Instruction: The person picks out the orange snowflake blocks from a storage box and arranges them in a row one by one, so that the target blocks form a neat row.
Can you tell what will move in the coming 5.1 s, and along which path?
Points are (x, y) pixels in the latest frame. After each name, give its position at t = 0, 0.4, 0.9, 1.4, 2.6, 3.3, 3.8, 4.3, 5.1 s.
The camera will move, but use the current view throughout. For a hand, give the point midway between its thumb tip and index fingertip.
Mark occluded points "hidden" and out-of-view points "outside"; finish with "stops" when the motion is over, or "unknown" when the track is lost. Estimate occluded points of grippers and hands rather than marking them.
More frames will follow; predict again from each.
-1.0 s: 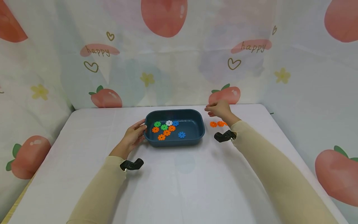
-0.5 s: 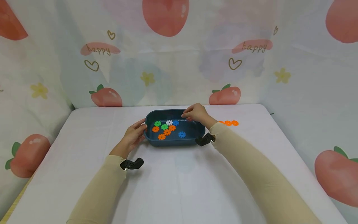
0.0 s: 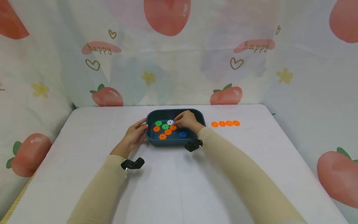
orange snowflake block: (173, 128) (173, 128) (173, 128) (172, 127) (174, 124) (194, 120) (205, 123) (215, 125) (215, 132)
right hand: (180, 123) (180, 125) (179, 127) (180, 127) (181, 122) (202, 118) (213, 120) (223, 123) (223, 129)

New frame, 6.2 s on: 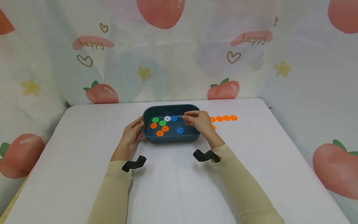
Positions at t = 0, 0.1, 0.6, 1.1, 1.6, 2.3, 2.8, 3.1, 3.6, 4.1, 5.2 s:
orange snowflake block: (165, 129) (165, 129) (165, 129) (165, 129) (165, 128) (166, 127) (167, 127) (170, 127) (179, 126) (187, 123) (209, 119)
right hand: (190, 115) (185, 117) (173, 122) (171, 127) (171, 128) (173, 127) (173, 125) (176, 125) (186, 124) (194, 121) (216, 117)

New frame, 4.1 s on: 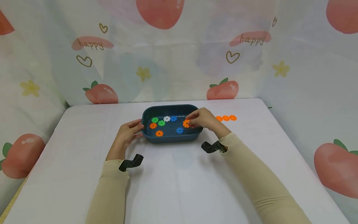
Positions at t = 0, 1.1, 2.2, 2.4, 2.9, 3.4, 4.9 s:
orange snowflake block: (186, 123) (208, 119) (219, 127) stops
right hand: (194, 121) (216, 117) (227, 124) (228, 124) (220, 119) (197, 116) (166, 132)

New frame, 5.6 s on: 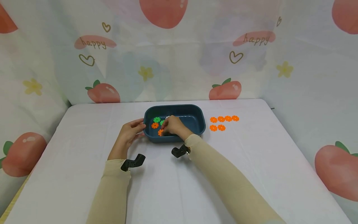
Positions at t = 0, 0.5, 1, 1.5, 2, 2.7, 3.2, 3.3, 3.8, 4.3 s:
orange snowflake block: (161, 133) (162, 132) (166, 133) (171, 131) (176, 129) (185, 125) (192, 124) (194, 123) (203, 122) (211, 122)
right hand: (168, 132) (170, 130) (173, 130) (178, 129) (184, 126) (193, 123) (201, 121) (203, 121) (211, 120) (218, 119)

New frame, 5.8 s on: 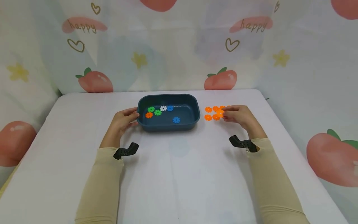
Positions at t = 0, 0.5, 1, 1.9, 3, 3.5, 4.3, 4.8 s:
right hand: (229, 111) (233, 113) (233, 114) (223, 106) (175, 99) (161, 109) (155, 113) (155, 114)

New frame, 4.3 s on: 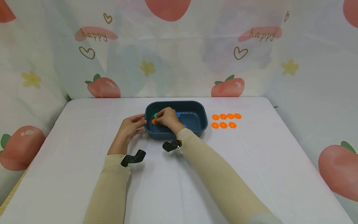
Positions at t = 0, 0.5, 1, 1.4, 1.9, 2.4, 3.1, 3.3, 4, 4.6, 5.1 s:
orange snowflake block: (154, 121) (154, 121) (154, 121) (154, 121) (155, 121) (155, 122) (160, 120) (164, 120) (175, 122) (182, 121) (190, 121)
right hand: (162, 119) (162, 120) (162, 120) (162, 120) (162, 120) (163, 120) (167, 118) (171, 117) (183, 120) (190, 119) (198, 119)

